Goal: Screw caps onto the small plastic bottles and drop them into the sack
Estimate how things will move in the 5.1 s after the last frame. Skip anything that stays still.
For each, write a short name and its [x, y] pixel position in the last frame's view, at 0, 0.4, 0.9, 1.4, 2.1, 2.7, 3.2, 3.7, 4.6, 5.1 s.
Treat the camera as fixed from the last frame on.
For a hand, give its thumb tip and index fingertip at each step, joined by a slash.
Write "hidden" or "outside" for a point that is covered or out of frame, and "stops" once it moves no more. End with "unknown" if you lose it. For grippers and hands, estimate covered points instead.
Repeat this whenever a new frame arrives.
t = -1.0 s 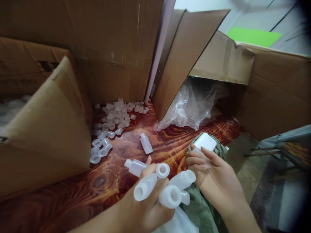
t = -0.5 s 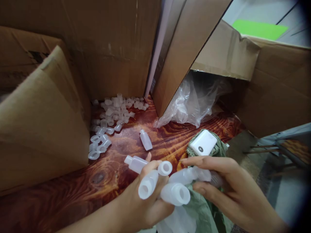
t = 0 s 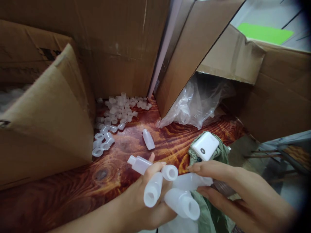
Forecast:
bunch of small translucent plastic bottles: [173, 188] [174, 184] [168, 177] [166, 173] [160, 172] [155, 170] [150, 166] [158, 166] [199, 181] [229, 170]
handful of clear plastic caps: [223, 188] [209, 188] [200, 171] hidden hidden [180, 151] [199, 189] hidden hidden hidden
left hand: [174, 203]/[176, 188] [171, 196]/[176, 190] [164, 183]/[171, 180] [156, 182]/[169, 174] [154, 177]/[164, 168] [155, 173]/[163, 157] [156, 171]/[158, 159] [154, 173]/[160, 159] [200, 190]/[201, 179] [226, 198]/[234, 179]
right hand: [201, 190]/[193, 174] [197, 182]/[196, 170] [188, 166]/[184, 158] [180, 160]/[177, 154] [175, 150]/[174, 145] [176, 145]/[175, 137] [186, 187]/[184, 172] [175, 173]/[172, 163] [211, 186]/[203, 172] [234, 187]/[229, 183]

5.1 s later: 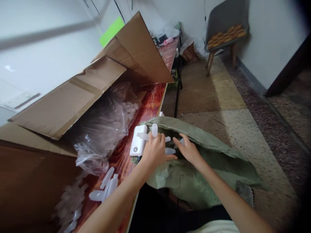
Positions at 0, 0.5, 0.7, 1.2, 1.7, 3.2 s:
bunch of small translucent plastic bottles: [158, 139] [141, 169] [143, 188] [152, 207] [155, 212] [168, 207]
small translucent plastic bottle: [155, 131] [156, 168] [159, 187] [166, 217] [171, 226] hidden
left hand: [176, 156]/[164, 141] [170, 185]/[161, 192] [171, 208]/[163, 214] outside outside outside
right hand: [175, 140]/[179, 137] [170, 153]/[165, 153] [161, 179]/[154, 174] [177, 216]/[164, 215] [175, 221]/[177, 222] [188, 168]/[195, 165]

